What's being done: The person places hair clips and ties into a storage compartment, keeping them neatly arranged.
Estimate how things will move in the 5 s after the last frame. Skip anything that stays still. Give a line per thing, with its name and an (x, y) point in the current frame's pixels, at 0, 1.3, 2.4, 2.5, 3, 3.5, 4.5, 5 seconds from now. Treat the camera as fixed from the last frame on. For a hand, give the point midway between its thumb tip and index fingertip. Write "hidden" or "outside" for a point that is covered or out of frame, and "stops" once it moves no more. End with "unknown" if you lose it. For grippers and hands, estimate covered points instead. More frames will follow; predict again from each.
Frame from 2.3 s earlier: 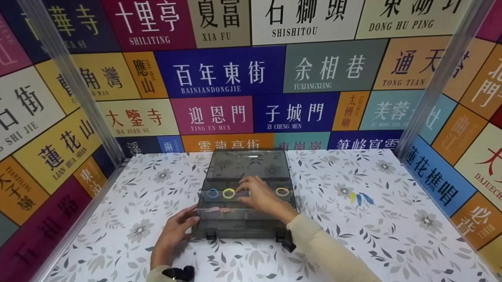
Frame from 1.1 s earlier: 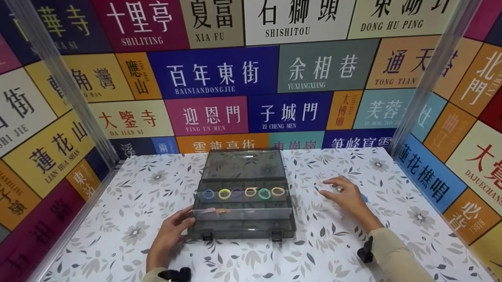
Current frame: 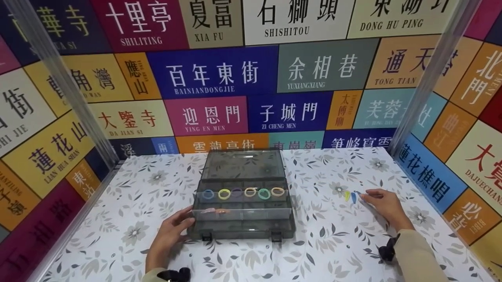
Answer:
light blue hair clip: (360, 194) (359, 195) (317, 165) (310, 164) (275, 169) (250, 179) (233, 205) (236, 210)
right hand: (368, 190) (365, 194) (320, 163) (314, 162) (282, 167) (257, 178) (241, 201) (244, 204)

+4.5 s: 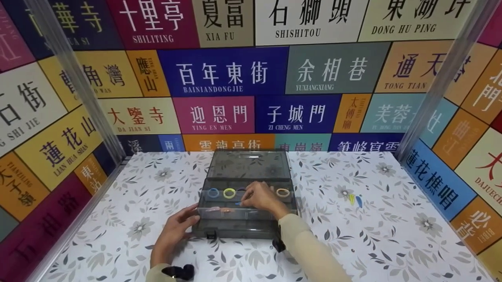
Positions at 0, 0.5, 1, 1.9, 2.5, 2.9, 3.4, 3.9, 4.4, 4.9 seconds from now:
right hand: (246, 200) (249, 204) (246, 200) (272, 185) (310, 173) (343, 168) (363, 180) (364, 193) (364, 197) (364, 199)

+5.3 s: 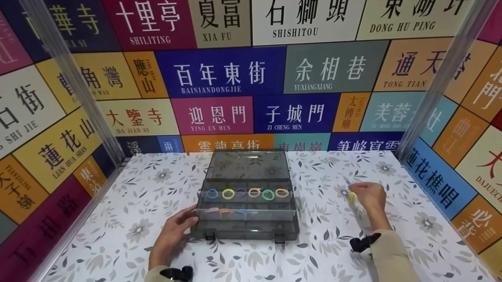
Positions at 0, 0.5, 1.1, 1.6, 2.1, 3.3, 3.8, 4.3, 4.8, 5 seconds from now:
blue hair clip: (348, 183) (325, 163) (282, 170) (259, 190) (254, 205) (255, 212) stops
right hand: (355, 184) (331, 162) (289, 170) (267, 188) (262, 202) (291, 188) (329, 184) (356, 193) (356, 196) (356, 197)

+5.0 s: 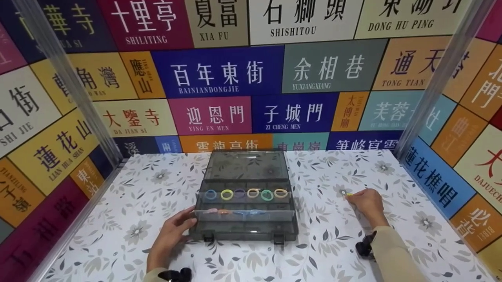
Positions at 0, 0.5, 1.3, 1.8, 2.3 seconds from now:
yellow hair clip: (348, 196) (343, 193) (305, 181) (278, 192) (269, 204)
right hand: (355, 196) (350, 195) (311, 180) (286, 190) (277, 201)

